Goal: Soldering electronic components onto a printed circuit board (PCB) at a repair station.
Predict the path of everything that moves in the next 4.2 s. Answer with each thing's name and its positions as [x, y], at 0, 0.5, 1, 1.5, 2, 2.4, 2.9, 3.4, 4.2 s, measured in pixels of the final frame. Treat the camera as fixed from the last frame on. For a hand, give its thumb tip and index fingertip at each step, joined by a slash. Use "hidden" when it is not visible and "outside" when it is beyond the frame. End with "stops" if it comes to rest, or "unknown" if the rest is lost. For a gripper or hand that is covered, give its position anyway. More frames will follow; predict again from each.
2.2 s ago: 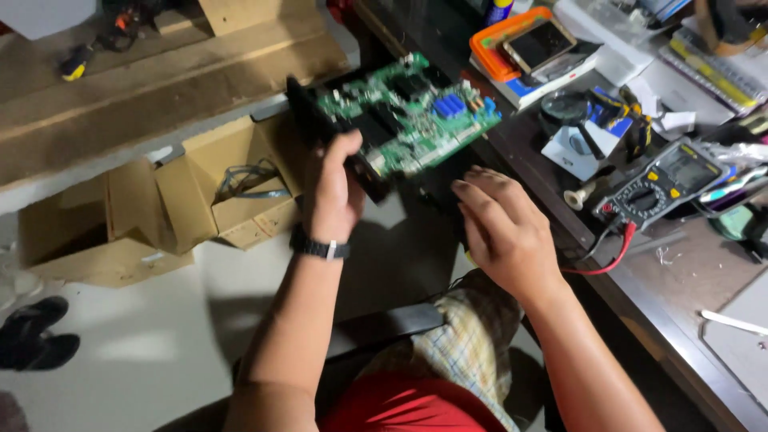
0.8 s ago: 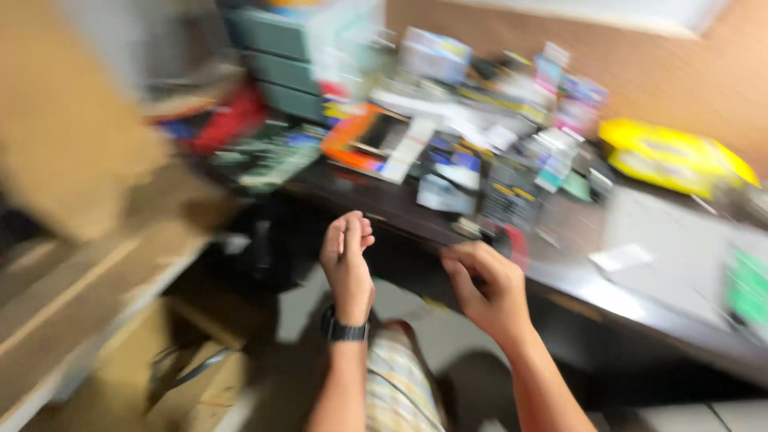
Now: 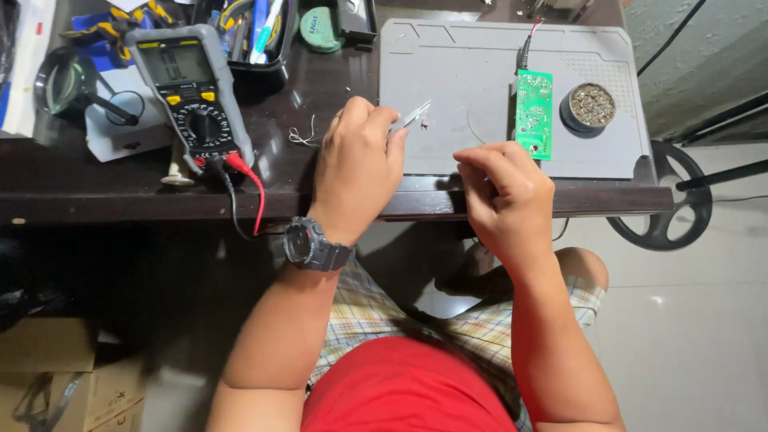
metal tweezers: [408, 120] [430, 136] [473, 124] [482, 127] [503, 115] [484, 106] [449, 115] stops
tiny black electronic component: [424, 124] [424, 124] [424, 124] [420, 136] [431, 105] [427, 80] [425, 80] [429, 90] [435, 102]
left hand: [398, 133]/[393, 123] [410, 137]/[409, 149] [410, 95]/[435, 82] [414, 137]/[423, 139] [427, 111]/[425, 106] [425, 93]/[416, 85] [426, 101]/[411, 90] [426, 105]/[414, 103] [426, 115]/[426, 108]
right hand: [470, 159]/[455, 159] [454, 112]/[431, 101] [462, 135]/[463, 130] [470, 134]/[477, 128] [489, 118]/[502, 111] [458, 108]/[488, 117] [435, 121]/[441, 105] [443, 120]/[446, 108] [438, 118]/[439, 108]

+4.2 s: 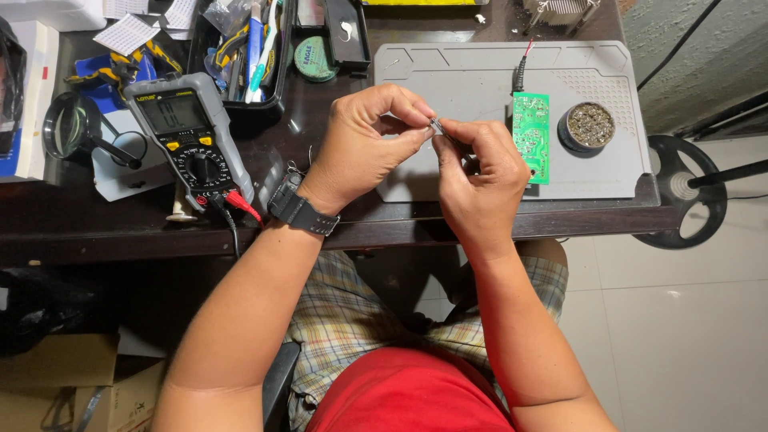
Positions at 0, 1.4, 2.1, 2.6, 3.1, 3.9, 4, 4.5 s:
left hand: [428, 131]/[427, 124] [430, 122]/[417, 123] [427, 132]/[424, 124] [435, 135]/[420, 127] [431, 118]/[437, 115] [420, 89]/[434, 112] [426, 98]/[432, 116] [419, 89]/[425, 128]

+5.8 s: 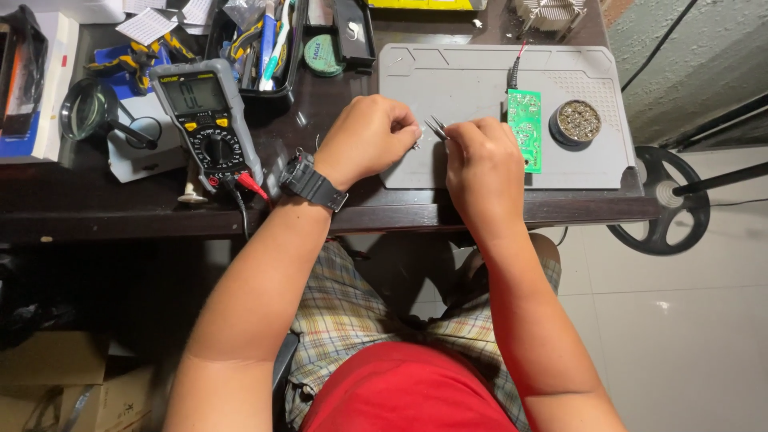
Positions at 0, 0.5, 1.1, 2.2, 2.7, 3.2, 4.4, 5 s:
red multimeter probe with lead: [254, 187] [254, 187] [254, 187] [307, 248] [309, 258] [352, 274] [397, 118] [389, 107]
black multimeter probe with lead: [241, 211] [241, 211] [241, 211] [271, 241] [346, 282] [392, 257] [458, 144] [458, 113]
left hand: [410, 129]/[413, 137] [402, 126]/[407, 127] [394, 134]/[412, 125] [290, 244]/[301, 238] [333, 269]/[343, 248] [370, 269]/[391, 241] [418, 121]/[415, 108] [404, 117]/[401, 110]
right hand: [454, 143]/[448, 138] [450, 155]/[442, 152] [449, 155]/[440, 150] [327, 271]/[330, 271] [355, 265]/[370, 269] [377, 257]/[379, 257] [433, 141]/[420, 131] [443, 132]/[440, 121]

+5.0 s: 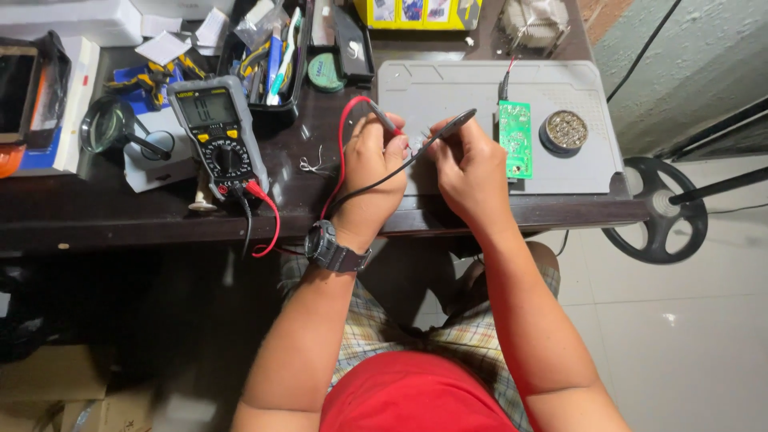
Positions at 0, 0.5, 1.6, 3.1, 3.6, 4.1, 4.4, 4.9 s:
tiny black electronic component: [410, 151] [410, 151] [410, 151] [410, 151] [410, 151] [416, 146] [419, 143] [424, 137]
red multimeter probe with lead: [386, 121] [398, 123] [400, 128] [392, 124] [368, 193] [391, 245] [396, 238] [281, 228]
black multimeter probe with lead: [451, 126] [449, 125] [444, 129] [451, 130] [401, 204] [410, 258] [410, 251] [253, 231]
left hand: [400, 131]/[397, 124] [410, 137]/[411, 134] [410, 141]/[410, 140] [407, 133]/[407, 128] [389, 194]/[398, 187] [423, 274]/[404, 277] [429, 269]/[410, 258] [411, 149]/[414, 136]
right hand: [437, 144]/[434, 133] [432, 141]/[432, 139] [430, 143]/[431, 140] [432, 139]/[435, 136] [401, 198]/[394, 203] [424, 150]/[415, 148] [425, 152]/[423, 150] [431, 144]/[434, 136]

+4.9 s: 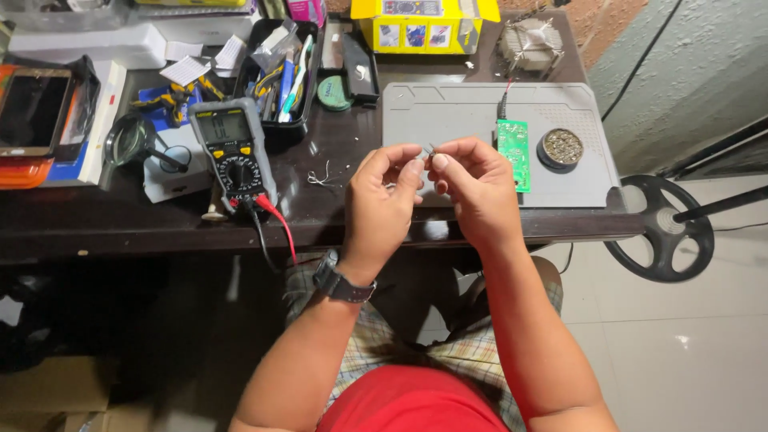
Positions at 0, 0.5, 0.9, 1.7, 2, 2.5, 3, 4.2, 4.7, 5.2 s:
tiny black electronic component: [428, 152] [432, 150] [440, 153] [428, 177] [423, 178] [422, 178] [416, 165] [421, 164] [421, 166] [407, 163]
white and black soldering iron: hidden hidden outside [682, 143] [652, 142] [666, 154] [547, 175] [519, 186] [525, 185] [516, 191]
left hand: [416, 162]/[419, 151] [428, 149]/[433, 148] [440, 150]/[444, 154] [427, 178]/[429, 168] [423, 182]/[422, 169] [422, 179]/[420, 170] [413, 167]/[408, 160] [417, 165]/[412, 161] [419, 170]/[417, 165] [404, 169]/[404, 160]
right hand: [434, 158]/[438, 151] [465, 147]/[464, 136] [576, 15]/outside [666, 129]/[675, 130] [632, 131]/[640, 133] [690, 136]/[677, 152] [558, 171]/[556, 166] [518, 181]/[524, 175] [524, 178]/[530, 176] [513, 185]/[521, 181]

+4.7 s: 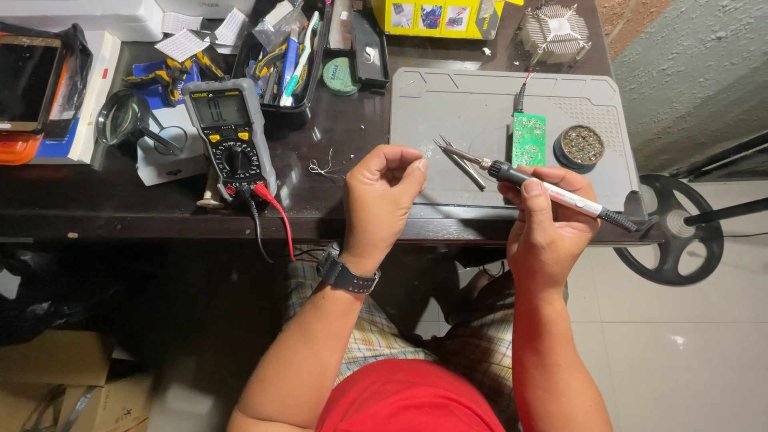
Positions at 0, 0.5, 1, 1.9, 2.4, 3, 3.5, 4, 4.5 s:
tiny black electronic component: [425, 160] [411, 156] [414, 157] [413, 154] [408, 149] [405, 151] [399, 148] stops
white and black soldering iron: [534, 186] [524, 192] [516, 191] [516, 194] [543, 153] [514, 180] [497, 185] [504, 185] [504, 187]
left hand: [423, 164]/[421, 158] [407, 163]/[407, 153] [409, 163]/[409, 156] [405, 160]/[409, 152] [401, 156]/[402, 147] [399, 156]/[399, 147] [395, 149]/[393, 143] stops
right hand: [533, 179]/[540, 176] [522, 186]/[530, 182] [509, 187]/[518, 183] [507, 187]/[518, 182] [515, 138]/[526, 136] [508, 174]/[516, 169] [495, 181]/[503, 176] [497, 181]/[508, 176] [507, 183]/[514, 180]

